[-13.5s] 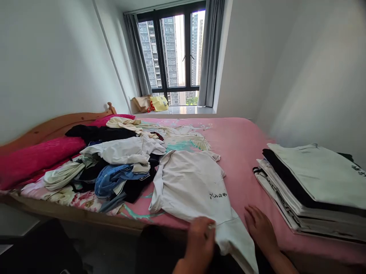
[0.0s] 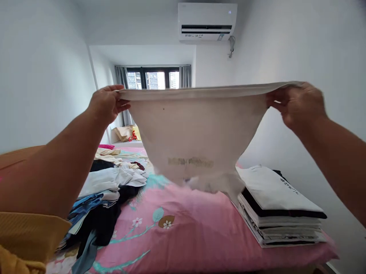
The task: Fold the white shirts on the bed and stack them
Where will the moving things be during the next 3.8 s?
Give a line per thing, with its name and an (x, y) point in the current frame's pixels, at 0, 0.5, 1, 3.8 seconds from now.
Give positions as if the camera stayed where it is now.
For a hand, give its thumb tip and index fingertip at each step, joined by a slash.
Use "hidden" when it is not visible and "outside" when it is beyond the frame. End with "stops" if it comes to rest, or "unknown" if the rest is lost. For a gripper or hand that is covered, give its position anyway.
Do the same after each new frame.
white T-shirt with pale green print: (194, 137) (187, 217) hidden (190, 206)
left hand: (124, 97)/(124, 92) (129, 224)/(127, 224) outside/(212, 261) (124, 169)/(122, 171)
right hand: (293, 89)/(277, 91) (255, 264)/(250, 258) unknown

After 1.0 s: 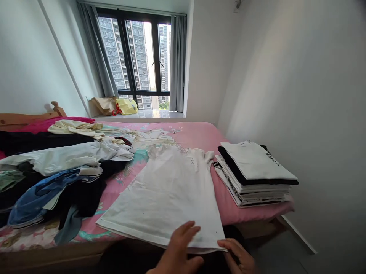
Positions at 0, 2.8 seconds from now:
left hand: (193, 252)/(194, 225) (96, 142)/(94, 145)

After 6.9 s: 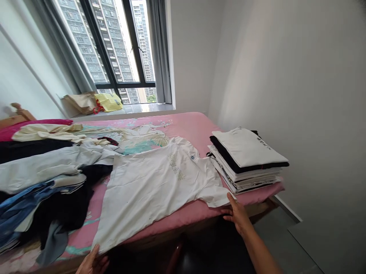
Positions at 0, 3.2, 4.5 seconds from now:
white T-shirt with pale green print: (157, 186) (165, 197) (160, 193)
left hand: (103, 246)/(100, 247) (110, 194)/(109, 197) (98, 213)/(97, 215)
right hand: (227, 195)/(225, 198) (198, 203)/(198, 193) (216, 172)/(218, 175)

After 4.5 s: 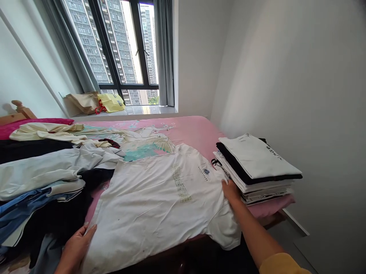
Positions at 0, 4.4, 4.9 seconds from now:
white T-shirt with pale green print: (163, 202) (168, 182) (167, 198)
left hand: (96, 222)/(95, 224) (97, 195)/(98, 193) (93, 243)/(84, 254)
right hand: (222, 180)/(224, 183) (220, 193)/(216, 198) (234, 215)/(231, 219)

